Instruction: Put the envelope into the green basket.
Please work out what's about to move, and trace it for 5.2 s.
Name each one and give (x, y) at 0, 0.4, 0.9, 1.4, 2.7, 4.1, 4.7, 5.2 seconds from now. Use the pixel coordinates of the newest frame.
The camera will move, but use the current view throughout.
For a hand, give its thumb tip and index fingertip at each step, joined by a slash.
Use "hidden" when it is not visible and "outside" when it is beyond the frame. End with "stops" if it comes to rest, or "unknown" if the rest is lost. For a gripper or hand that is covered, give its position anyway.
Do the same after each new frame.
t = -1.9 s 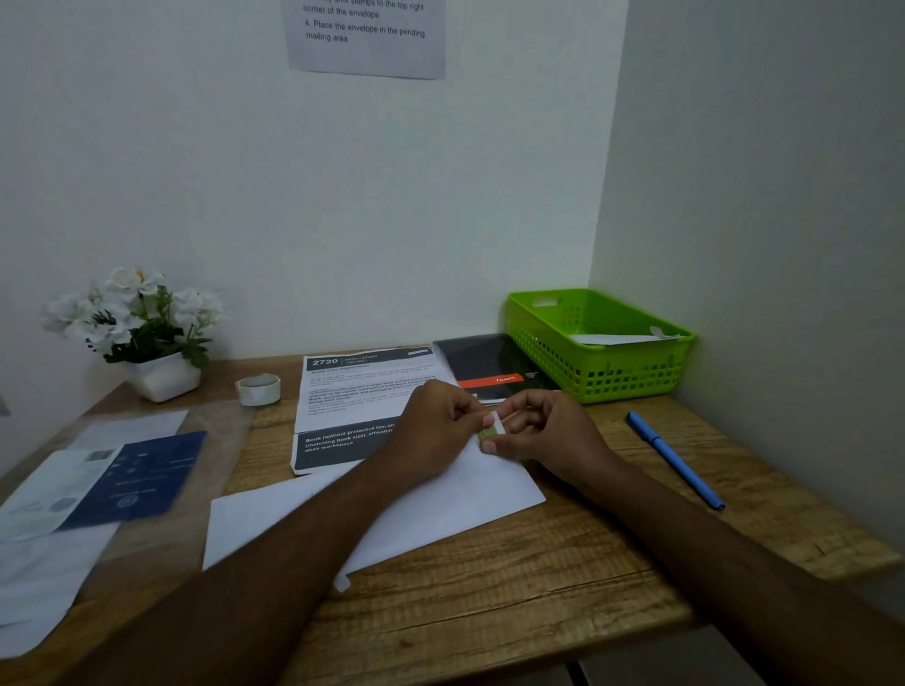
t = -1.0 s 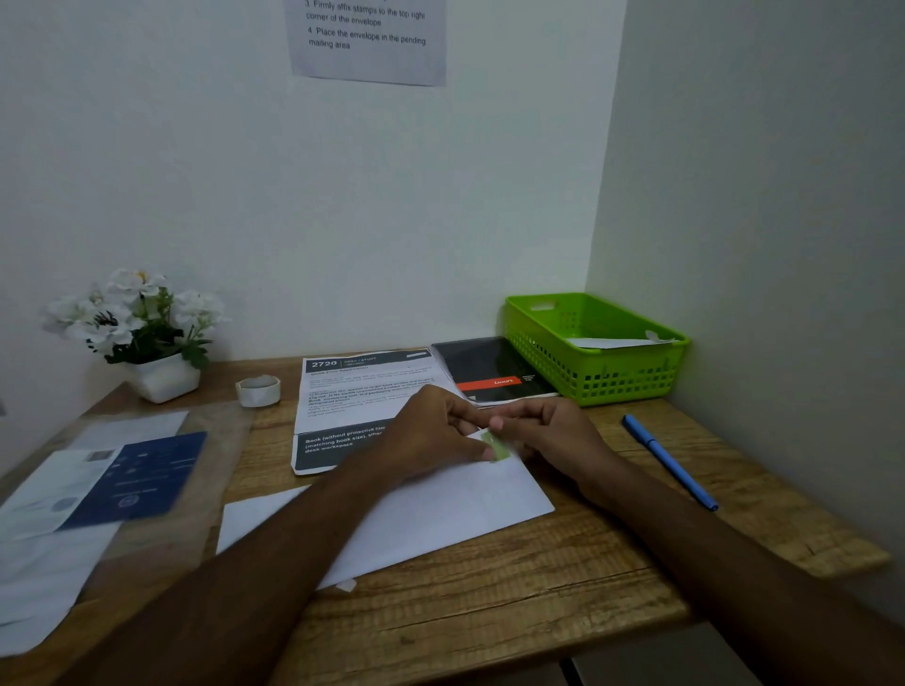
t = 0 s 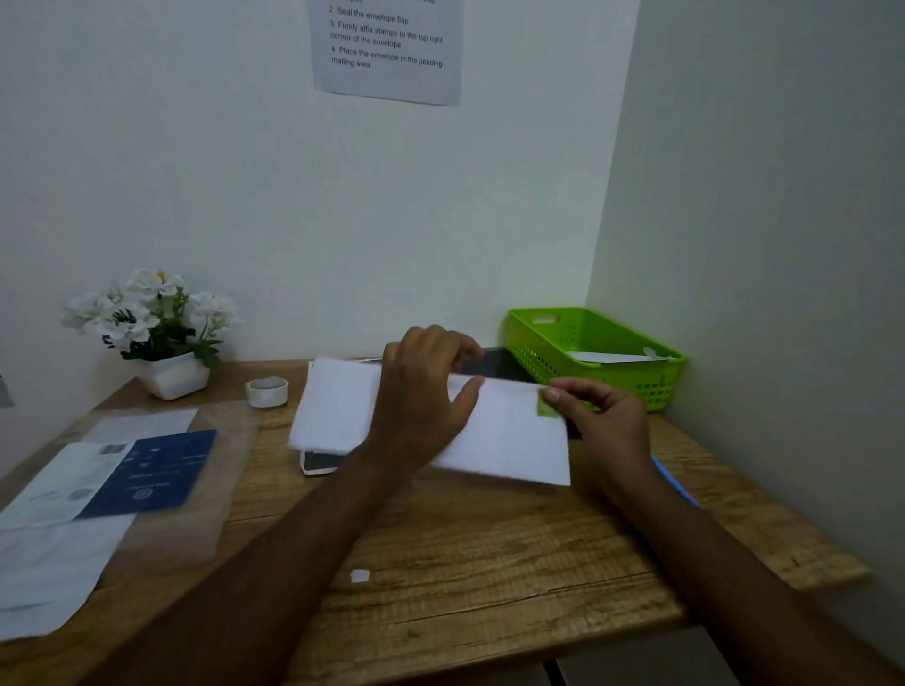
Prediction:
white envelope with green stamp: (436, 421) (557, 324) (622, 323) (625, 353) stops
printed paper sheet: (325, 461) (325, 461) (325, 461) (325, 461) (383, 406) (368, 484) (393, 468) (390, 466)
left hand: (475, 378)/(472, 357) (577, 404)/(539, 353) (656, 363)/(628, 365) (627, 356)/(623, 380) (410, 428)/(407, 419) (352, 425)/(357, 424) (343, 435)/(324, 407) (333, 437)/(313, 404)
right hand: (543, 394)/(549, 387) (654, 358)/(666, 356) (696, 338)/(708, 337) (680, 351)/(678, 352) (435, 446)/(436, 419) (400, 501)/(391, 495) (424, 389)/(428, 398) (429, 407)/(434, 375)

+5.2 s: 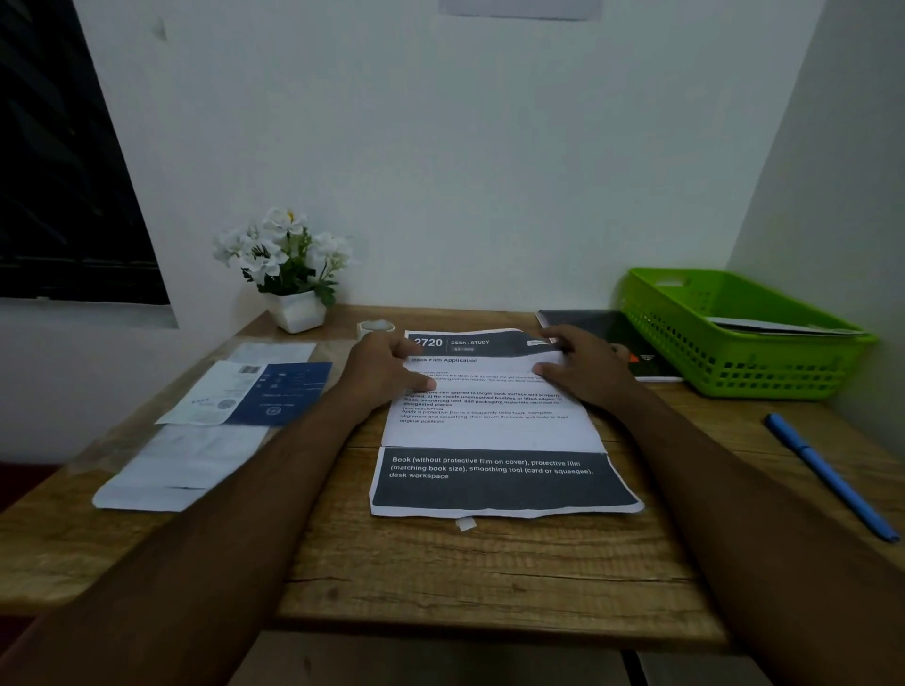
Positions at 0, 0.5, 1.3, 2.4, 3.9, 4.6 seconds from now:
printed paper sheet: (492, 419) (492, 417) (490, 434) (492, 438) (479, 415) (482, 429)
left hand: (436, 383)/(418, 349) (434, 384)/(401, 333) (423, 373)/(422, 361) (442, 396)/(422, 343) (404, 382)/(404, 365) (385, 379)/(417, 389)
right hand: (533, 365)/(540, 333) (550, 370)/(544, 359) (555, 347)/(541, 369) (531, 404)/(532, 365) (548, 391)/(550, 336) (574, 389)/(555, 395)

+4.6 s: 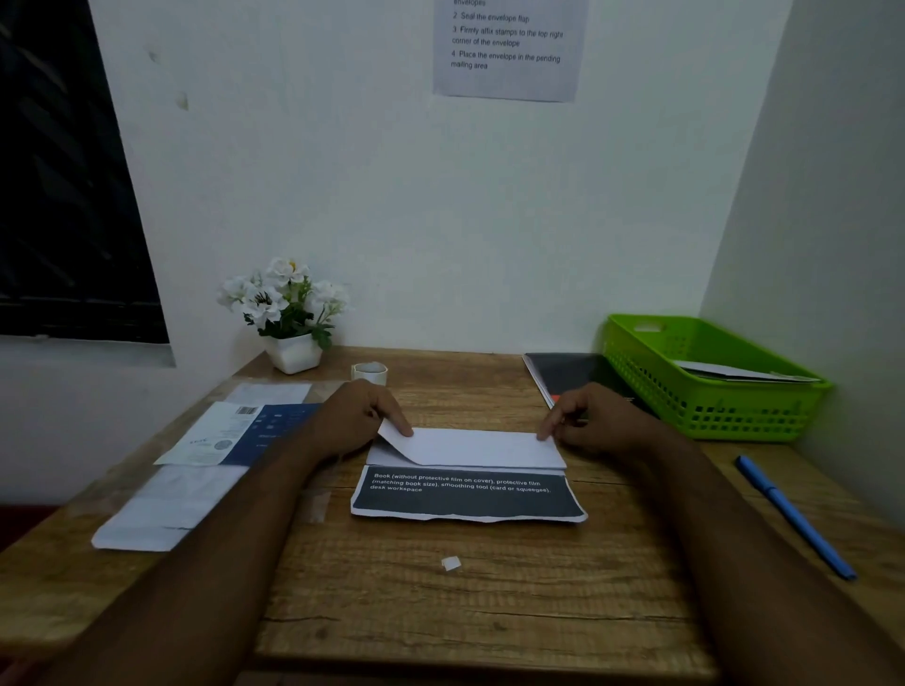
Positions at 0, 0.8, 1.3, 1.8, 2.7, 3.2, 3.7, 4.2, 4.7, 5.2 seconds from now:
printed paper sheet: (470, 470) (470, 470) (464, 469) (473, 469) (469, 433) (470, 446) (475, 453) (462, 457) (466, 458) (470, 462)
left hand: (377, 420)/(407, 430) (422, 455)/(416, 427) (439, 464)/(436, 427) (436, 464)/(440, 424) (421, 428)/(416, 402) (414, 444)/(420, 437) (438, 446)/(434, 434) (440, 465)/(441, 429) (423, 465)/(423, 431) (431, 468)/(426, 437)
right hand: (557, 431)/(538, 436) (530, 453)/(539, 444) (484, 467)/(482, 436) (514, 468)/(507, 435) (523, 447)/(534, 413) (549, 440)/(526, 442) (533, 424)/(508, 431) (480, 469)/(471, 440) (521, 453)/(513, 440) (511, 449)/(514, 444)

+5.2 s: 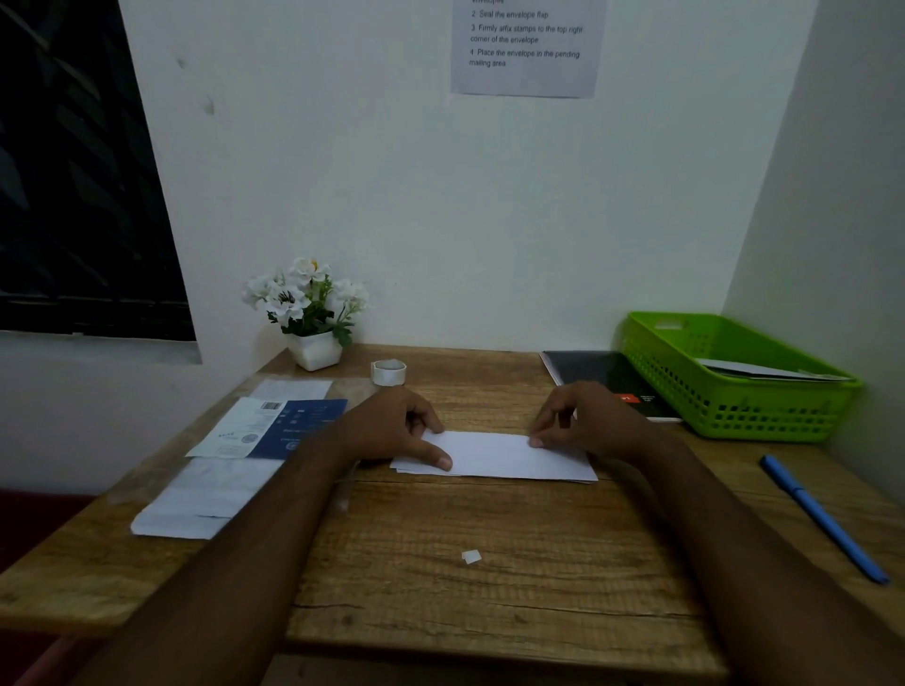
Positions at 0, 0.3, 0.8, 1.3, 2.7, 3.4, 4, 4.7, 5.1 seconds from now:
printed paper sheet: (493, 455) (497, 456) (502, 494) (502, 494) (502, 494) (502, 494) (502, 494) (502, 456) (523, 433)
white envelope with yellow flap strip: (218, 478) (218, 478) (218, 478) (224, 476) (248, 435) (404, 435) (411, 406) (381, 403) (349, 401)
left hand: (450, 464)/(445, 433) (458, 458)/(451, 431) (455, 445)/(453, 439) (245, 500)/(249, 452) (167, 431)/(191, 430) (389, 400)/(385, 379) (473, 448)/(471, 355) (433, 436)/(437, 356) (407, 436)/(408, 359)
right hand: (529, 446)/(532, 441) (516, 442)/(541, 445) (551, 396)/(565, 436) (409, 440)/(403, 457) (331, 405)/(315, 398) (506, 423)/(497, 406) (505, 403)/(500, 382) (533, 446)/(538, 424) (559, 436)/(572, 429)

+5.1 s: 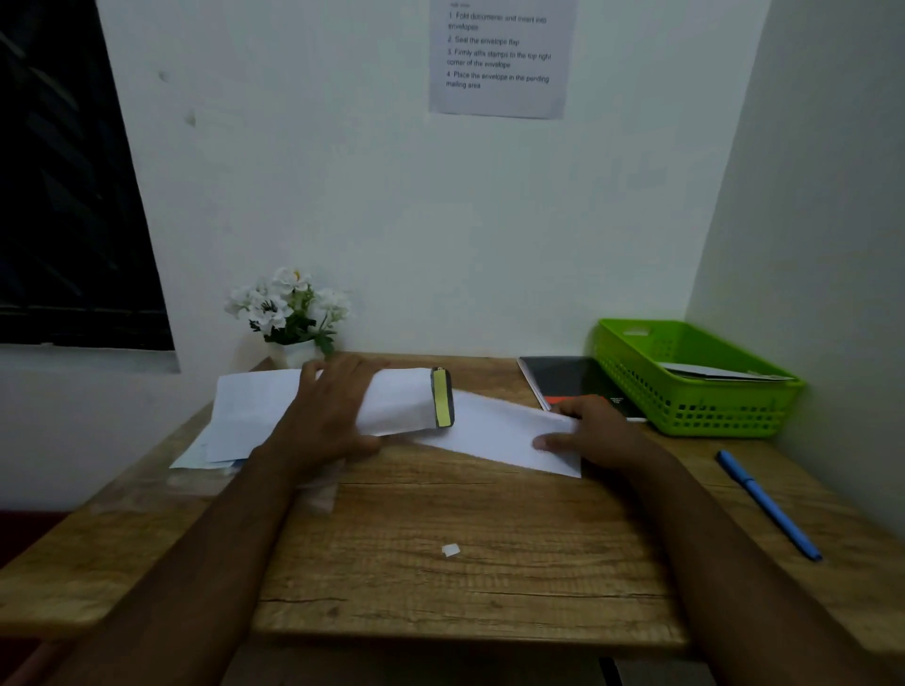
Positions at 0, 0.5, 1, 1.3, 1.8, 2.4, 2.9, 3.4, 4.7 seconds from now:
printed paper sheet: (495, 431) (497, 388) (498, 400) (495, 412) (487, 420) (477, 398) (478, 406) hidden hidden
white envelope with yellow flap strip: (332, 407) (308, 405) (315, 403) (332, 407) (351, 411) (338, 409) (359, 414) (383, 418) (380, 420)
left hand: (388, 440)/(389, 365) (372, 428)/(366, 358) (387, 431)/(377, 356) (398, 443)/(398, 360) (409, 452)/(417, 369) (403, 441)/(400, 356) (429, 447)/(426, 365) (450, 457)/(447, 370) (451, 466)/(456, 363)
right hand: (533, 437)/(545, 430) (544, 404)/(552, 394) (539, 416)/(545, 404) (540, 425)/(539, 407) (526, 404)/(526, 394) (537, 400)/(540, 399) (511, 409)/(510, 403) (496, 422)/(493, 410) (495, 401)/(478, 411)

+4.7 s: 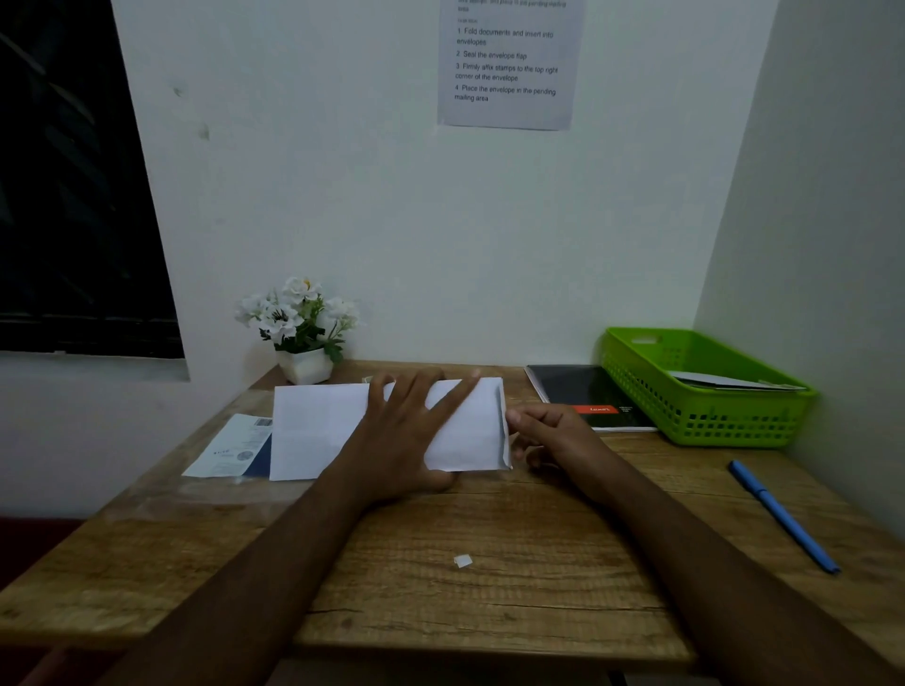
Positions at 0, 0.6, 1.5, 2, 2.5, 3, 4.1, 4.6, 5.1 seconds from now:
white envelope with yellow flap strip: (390, 429) (393, 435) (452, 349) (487, 365) (477, 387) (505, 450) (504, 470) stops
left hand: (461, 475)/(466, 372) (487, 483)/(481, 380) (491, 429)/(482, 382) (436, 391)/(444, 377) (391, 387)/(400, 367) (410, 440)/(407, 411) (409, 440)/(402, 424) (418, 454)/(412, 434) (392, 418)/(385, 419)
right hand: (505, 410)/(489, 420) (493, 433)/(491, 415) (505, 405)/(516, 381) (465, 432)/(453, 380) (570, 381)/(592, 372) (589, 432)/(579, 435) (580, 432)/(593, 447) (553, 413)/(561, 429) (440, 418)/(440, 422)

